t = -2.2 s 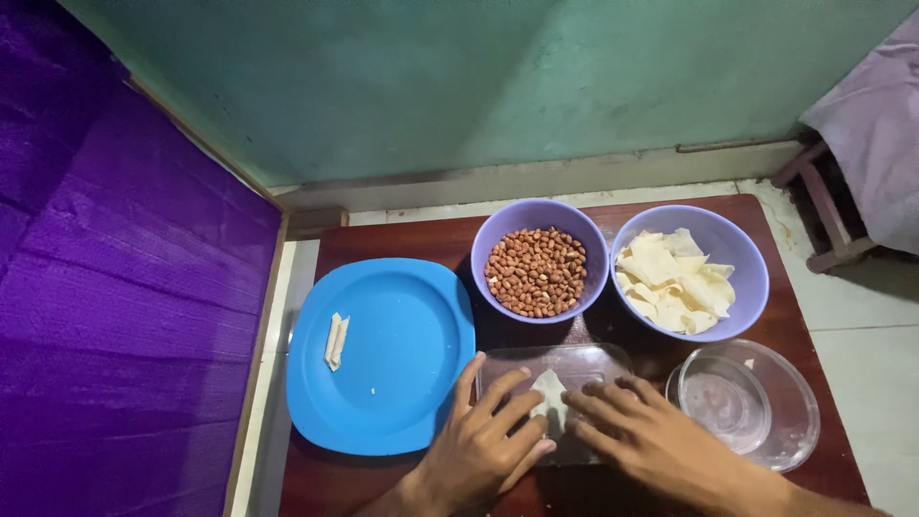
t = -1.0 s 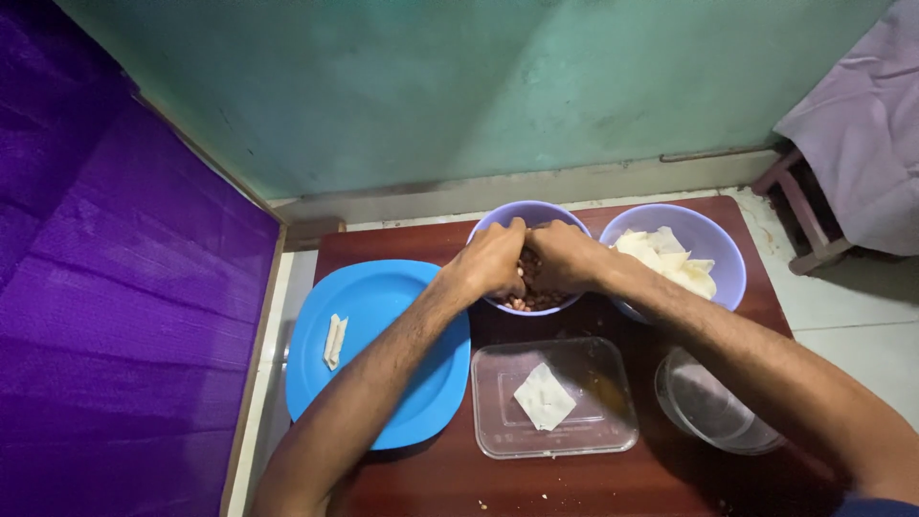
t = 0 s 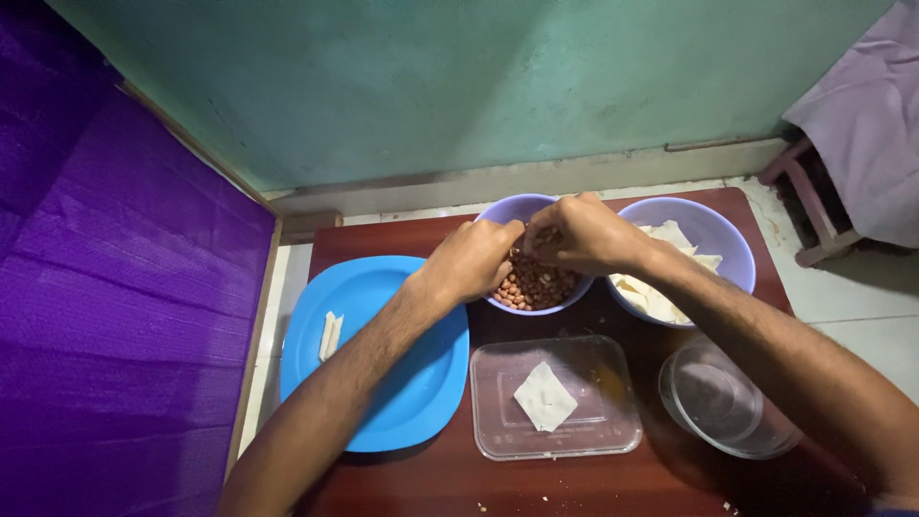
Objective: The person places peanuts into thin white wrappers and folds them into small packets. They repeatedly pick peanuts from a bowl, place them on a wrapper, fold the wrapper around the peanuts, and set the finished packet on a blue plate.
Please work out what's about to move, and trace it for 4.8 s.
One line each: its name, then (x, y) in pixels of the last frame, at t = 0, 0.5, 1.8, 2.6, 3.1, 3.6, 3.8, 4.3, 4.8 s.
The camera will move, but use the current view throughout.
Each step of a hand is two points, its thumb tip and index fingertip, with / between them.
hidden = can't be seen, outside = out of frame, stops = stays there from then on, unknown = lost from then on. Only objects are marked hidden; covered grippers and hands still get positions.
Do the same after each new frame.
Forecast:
left hand: (505, 264)/(513, 237) (510, 268)/(512, 261) (514, 276)/(514, 261) (504, 267)/(510, 251) (506, 267)/(512, 251) (509, 260)/(511, 250) (510, 251)/(514, 248) (522, 241)/(524, 232) (522, 238)/(520, 220)
right hand: (536, 257)/(523, 244) (550, 250)/(533, 247) (543, 237)/(536, 230) (532, 278)/(536, 264) (541, 247)/(534, 244) (546, 247)/(540, 243) (550, 251)/(546, 250) (555, 253)/(547, 247) (533, 233)/(529, 237)

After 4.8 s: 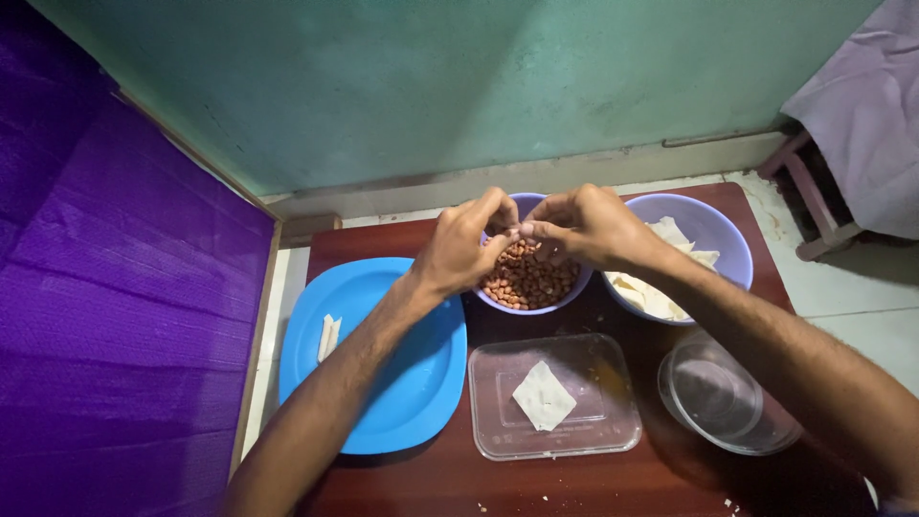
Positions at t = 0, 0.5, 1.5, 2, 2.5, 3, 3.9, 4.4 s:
pinch of reddish peanuts: (518, 230) (523, 235) (526, 238) (526, 246) (534, 267) (540, 311) hidden hidden
left hand: (517, 238)/(515, 220) (523, 241)/(526, 227) (522, 243)/(522, 233) (523, 251)/(524, 236) (529, 271)/(533, 270) (537, 315)/(538, 314) (545, 430)/(539, 425) (535, 429)/(537, 425)
right hand: (528, 233)/(524, 237) (526, 240)/(524, 246) (531, 242)/(525, 248) (528, 255)/(525, 254) (535, 282)/(529, 269) (541, 321)/(531, 310) (562, 424)/(563, 415) (552, 431)/(558, 424)

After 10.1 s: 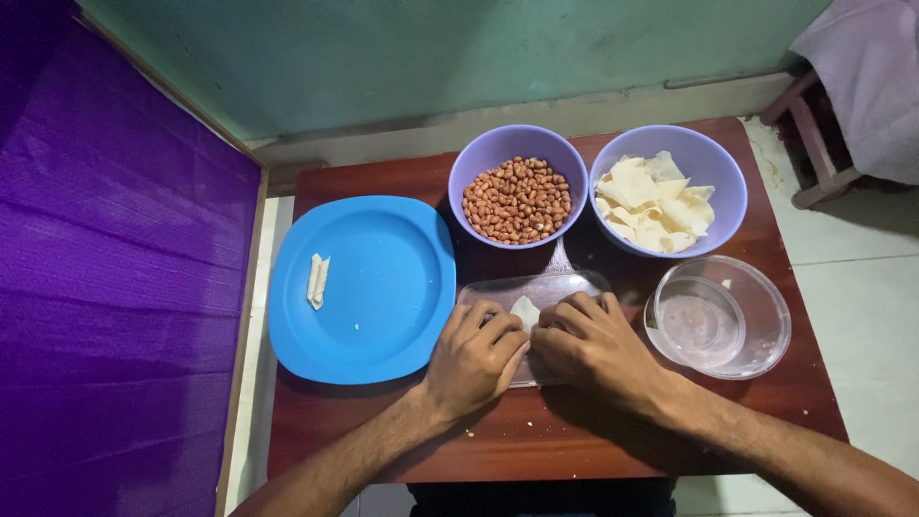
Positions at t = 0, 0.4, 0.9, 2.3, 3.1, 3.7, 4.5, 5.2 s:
left hand: (527, 340)/(523, 339) (529, 339)/(523, 337) (525, 337)/(523, 333) (524, 329)/(521, 327) (524, 326)/(521, 324) (524, 322)/(520, 319) stops
right hand: (545, 346)/(538, 339) (546, 344)/(537, 335) (545, 345)/(538, 336) (545, 337)/(534, 324) (541, 333)/(530, 323) (539, 331)/(530, 321) (545, 320)/(537, 317) (546, 321)/(536, 312)

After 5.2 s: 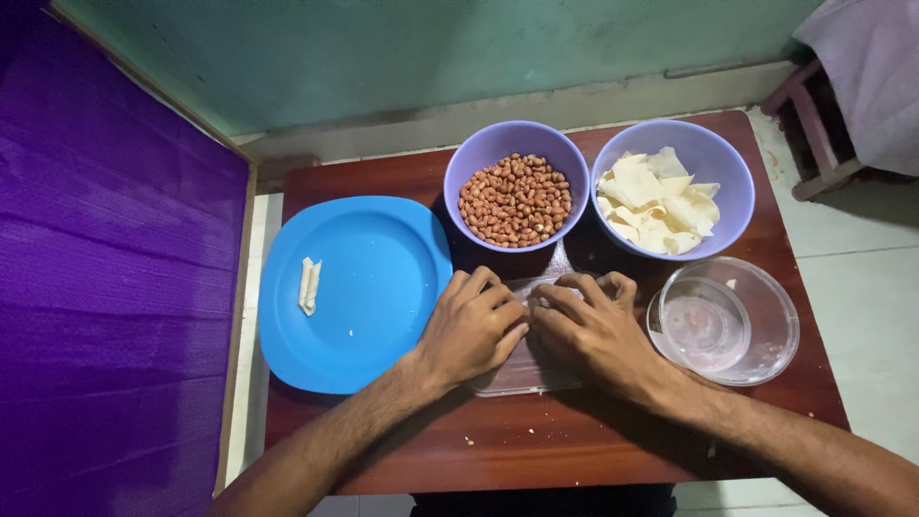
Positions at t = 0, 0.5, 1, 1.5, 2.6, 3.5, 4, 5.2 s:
thin white wrapper: hidden hidden hidden hidden (519, 309) (515, 327) (511, 315) (521, 321)
left hand: (526, 324)/(519, 319) (527, 316)/(515, 319) (528, 323)/(515, 322) (525, 323)/(514, 324) (534, 338)/(534, 336) (533, 338)/(540, 319) (515, 323)/(526, 317) (539, 340)/(526, 325)
right hand: (546, 325)/(536, 316) (544, 322)/(535, 315) (542, 329)/(533, 320) (540, 326)/(533, 320) (536, 308)/(541, 306) (544, 335)/(543, 338) (545, 339)/(546, 294) (545, 337)/(537, 326)

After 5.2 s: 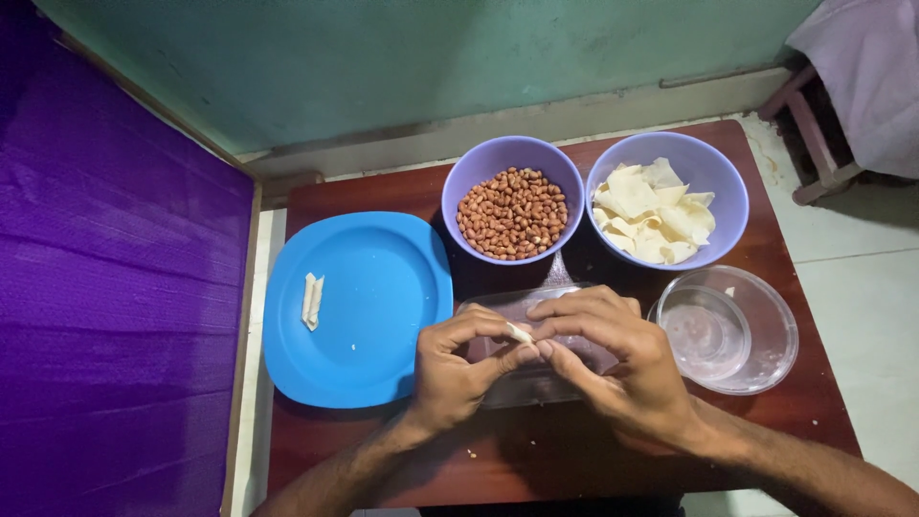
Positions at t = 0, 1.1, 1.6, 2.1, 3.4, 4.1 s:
left hand: (537, 352)/(524, 338) (521, 343)/(518, 339) (518, 343)/(518, 342) (522, 344)/(521, 341) (526, 362)/(529, 354) (527, 356)/(530, 350)
right hand: (542, 349)/(534, 339) (693, 325)/(699, 329) (713, 310)/(691, 314) (686, 319)/(705, 327) (573, 390)/(578, 385) (569, 360)/(556, 330)

